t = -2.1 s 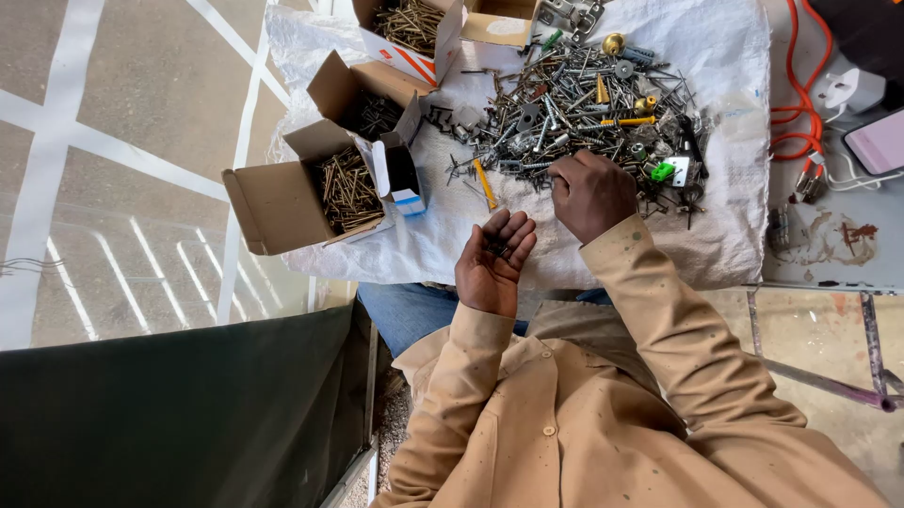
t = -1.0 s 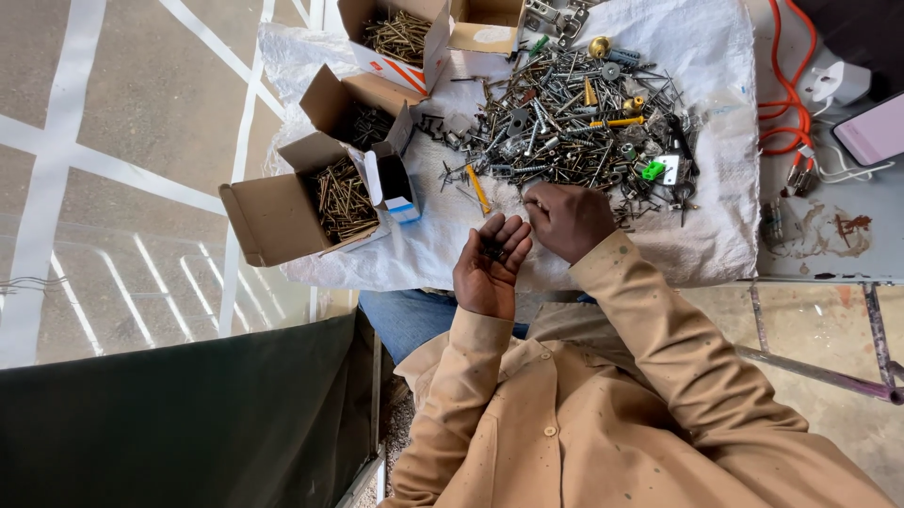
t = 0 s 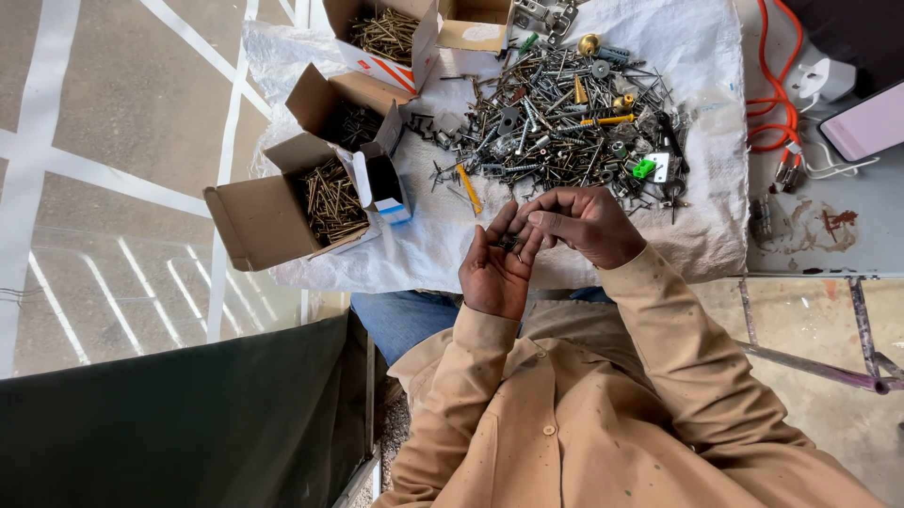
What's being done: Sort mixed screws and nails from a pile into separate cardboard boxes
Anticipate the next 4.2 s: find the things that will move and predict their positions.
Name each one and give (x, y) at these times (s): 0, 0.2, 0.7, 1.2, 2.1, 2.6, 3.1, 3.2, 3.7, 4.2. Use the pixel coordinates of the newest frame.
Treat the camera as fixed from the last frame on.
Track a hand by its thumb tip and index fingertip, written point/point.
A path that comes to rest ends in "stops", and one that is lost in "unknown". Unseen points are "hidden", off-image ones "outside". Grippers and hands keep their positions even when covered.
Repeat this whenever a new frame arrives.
handful of small dark screws: (506, 243) (506, 243) (510, 225) (513, 205) hidden hidden hidden hidden hidden hidden
left hand: (478, 227)/(512, 206) (477, 227)/(511, 206) (542, 206)/(548, 177) (412, 178)/(356, 168) (358, 188)/(347, 184) (361, 191)/(352, 179) (346, 191)/(362, 191) (352, 188)/(358, 182) (381, 201)/(355, 183) (583, 244)/(604, 234)
right hand: (524, 217)/(519, 211) (532, 214)/(523, 208) (552, 197)/(529, 207) (521, 169)/(488, 176) (363, 131)/(367, 134) (339, 164)/(351, 137) (333, 207)/(335, 160) (333, 213)/(340, 167) (488, 235)/(482, 232) (629, 233)/(634, 218)

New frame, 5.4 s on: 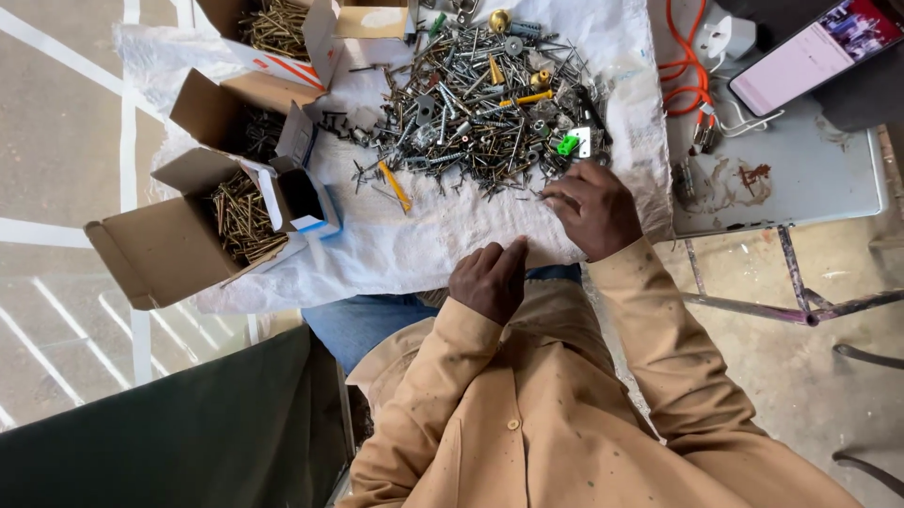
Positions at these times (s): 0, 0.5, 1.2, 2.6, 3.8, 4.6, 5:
left hand: (520, 253)/(524, 242) (534, 232)/(533, 221) (450, 220)/(498, 199) (499, 239)/(494, 227) (493, 229)/(496, 213) (432, 234)/(432, 211) (421, 233)/(431, 211)
right hand: (549, 200)/(549, 191) (583, 176)/(589, 162) (560, 196)/(557, 187) (502, 227)/(499, 224) (510, 208)/(505, 208) (444, 194)/(442, 192) (435, 202)/(435, 198)

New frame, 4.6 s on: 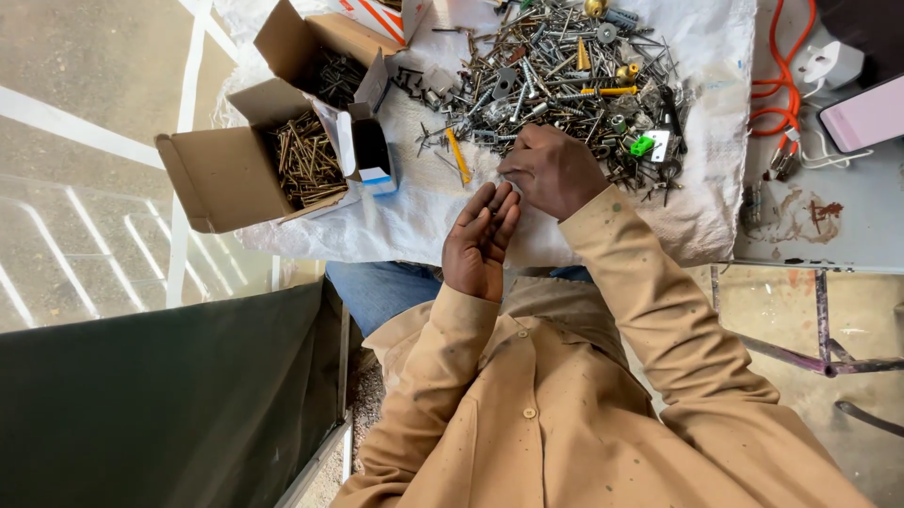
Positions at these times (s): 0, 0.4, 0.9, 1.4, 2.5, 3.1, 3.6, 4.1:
right hand: (506, 171)/(506, 169) (501, 178)/(501, 173) (493, 184)/(490, 175) (520, 172)/(519, 164) (500, 197)/(499, 199) (541, 138)/(537, 138) (526, 175)/(527, 162) (530, 177)/(533, 171)

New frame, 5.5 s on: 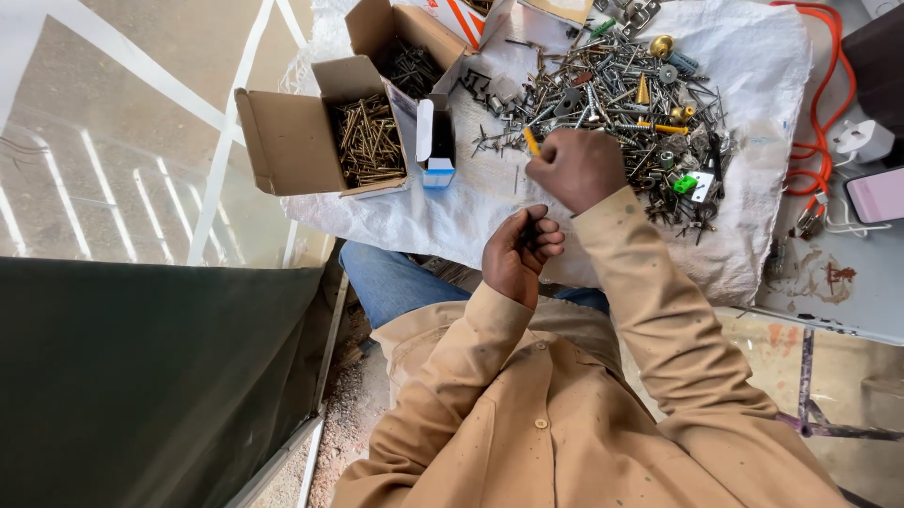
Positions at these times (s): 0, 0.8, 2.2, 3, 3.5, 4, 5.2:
yellow plastic wall plug: (533, 144) hidden (564, 162) (564, 162) (554, 185) (566, 188) hidden
right hand: (532, 162)/(547, 172) (512, 147)/(515, 144) (604, 171)/(593, 181) (580, 196)/(584, 182) (578, 192)/(581, 189) (591, 190)/(596, 182) (494, 144)/(497, 144)

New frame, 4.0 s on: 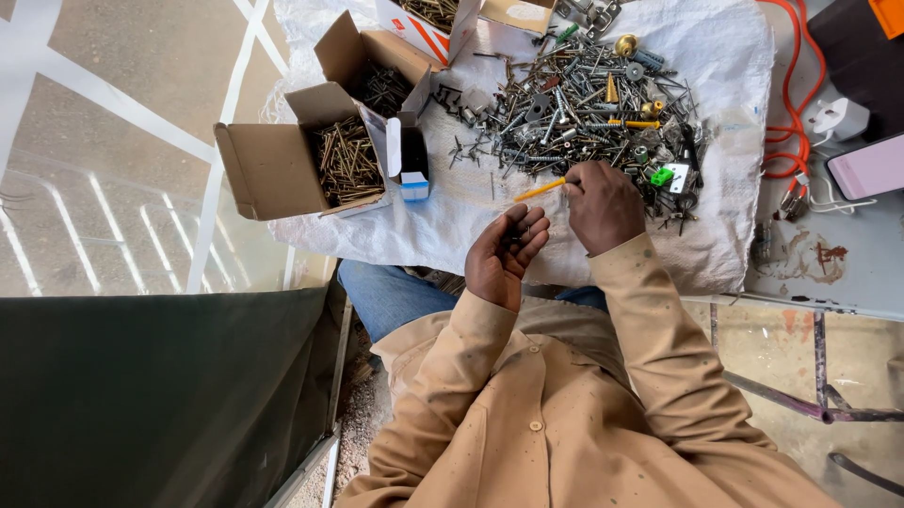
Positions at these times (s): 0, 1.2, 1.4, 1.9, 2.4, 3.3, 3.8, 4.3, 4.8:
yellow plastic wall plug: (541, 189) hidden hidden hidden hidden (521, 189) stops
right hand: (567, 189)/(571, 181) (467, 153)/(470, 153) (466, 156)/(473, 153) (488, 147)/(490, 141) (505, 177)/(505, 170) (508, 172)/(508, 167) (489, 156)/(489, 144) (485, 144)/(489, 139) (511, 152)/(506, 148)

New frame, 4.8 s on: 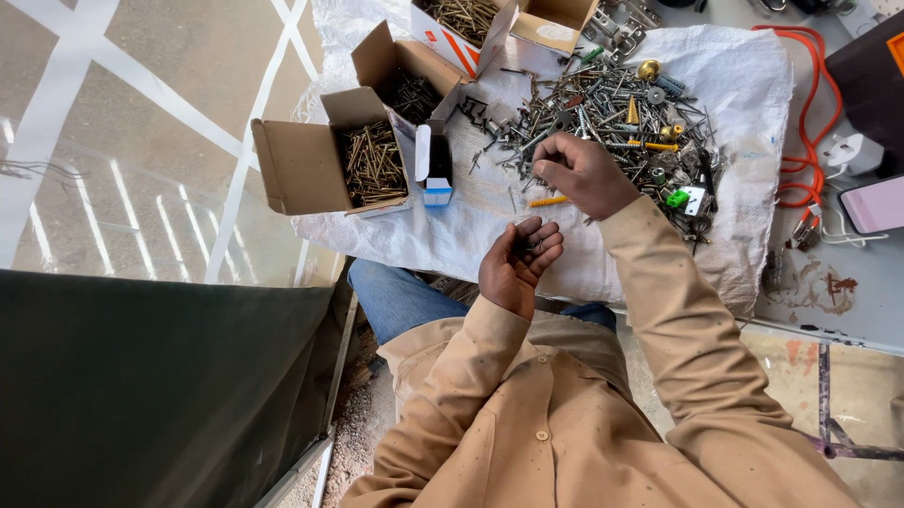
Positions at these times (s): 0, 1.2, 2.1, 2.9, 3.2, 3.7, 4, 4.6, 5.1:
right hand: (535, 165)/(531, 161) (548, 223)/(539, 217) (565, 192)/(559, 183) (514, 162)/(518, 164) (509, 162)/(518, 158) (538, 194)/(531, 195) (515, 167)/(517, 162) (507, 163)/(519, 164) (523, 178)/(525, 171)

